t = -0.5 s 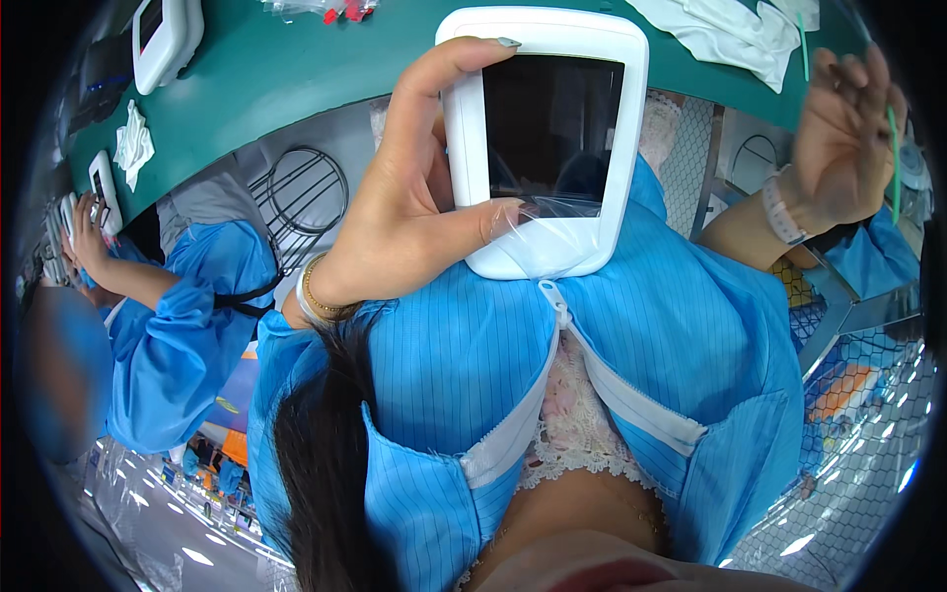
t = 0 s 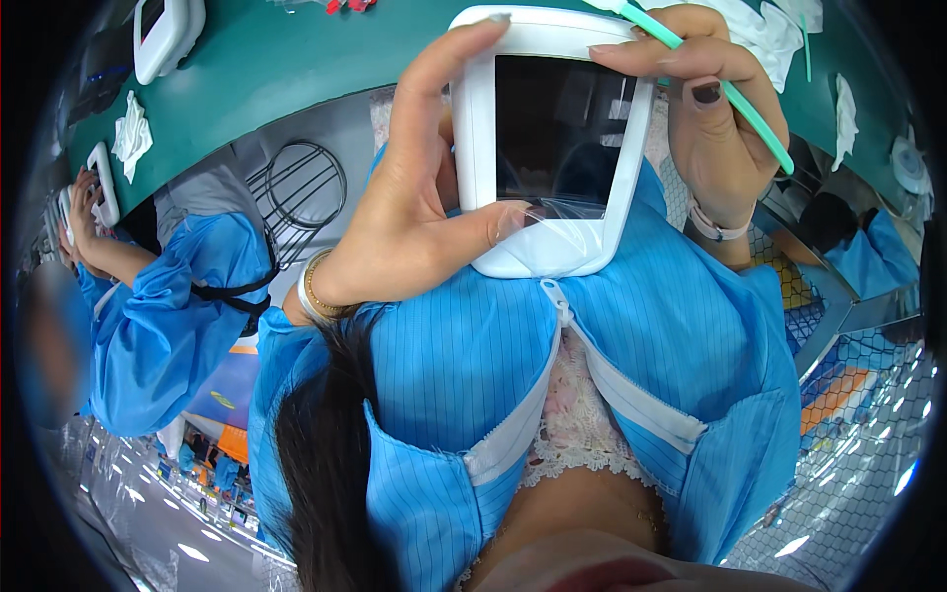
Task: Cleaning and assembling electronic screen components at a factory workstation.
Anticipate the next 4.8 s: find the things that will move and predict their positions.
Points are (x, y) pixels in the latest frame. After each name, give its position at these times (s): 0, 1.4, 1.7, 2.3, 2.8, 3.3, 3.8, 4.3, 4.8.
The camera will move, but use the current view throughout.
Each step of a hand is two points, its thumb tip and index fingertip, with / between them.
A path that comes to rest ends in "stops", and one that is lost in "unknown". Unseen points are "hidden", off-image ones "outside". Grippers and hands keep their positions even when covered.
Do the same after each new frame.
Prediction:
white electronic device with black screen: (552, 141) (561, 151) (560, 149) (558, 149) (563, 145) (570, 143) (529, 109) (506, 125) (497, 121)
green cleaning swab with white tip: (707, 74) (656, 56) (656, 55) (647, 64) (674, 24) (811, 43) (769, 15) stops
clear protective screen film: (559, 231) (562, 239) (561, 237) (560, 237) (564, 234) (570, 232) (535, 204) (508, 221) (499, 217)
left hand: (534, 226)/(469, 40) (539, 241)/(513, 60) (535, 236)/(519, 61) (534, 237)/(509, 54) (542, 241)/(517, 50) (533, 221)/(528, 49) (502, 191)/(462, 22) (485, 207)/(426, 32) (471, 198)/(427, 33)
right hand: (662, 82)/(635, 66) (719, 18)/(682, 40) (716, 15)/(678, 38) (704, 19)/(669, 38) (743, 5)/(711, 16) (827, 48)/(805, 15) (784, 30)/(791, 7) outside outside

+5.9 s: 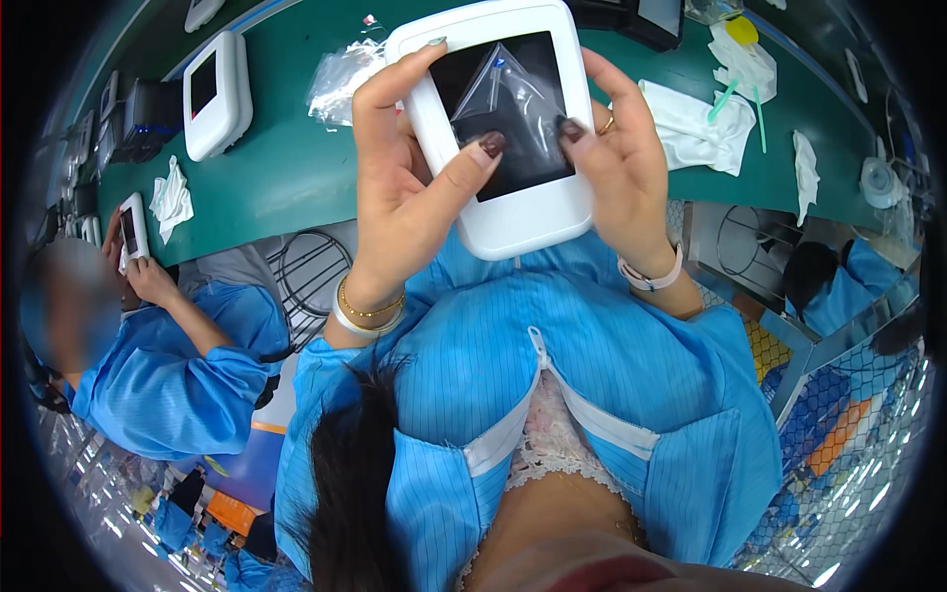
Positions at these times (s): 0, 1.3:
white electronic device with black screen: (500, 126) (555, 123)
clear protective screen film: (506, 115) (557, 130)
left hand: (491, 150)/(436, 47) (541, 74)/(528, 43)
right hand: (560, 138)/(579, 52) (601, 87)/(636, 24)

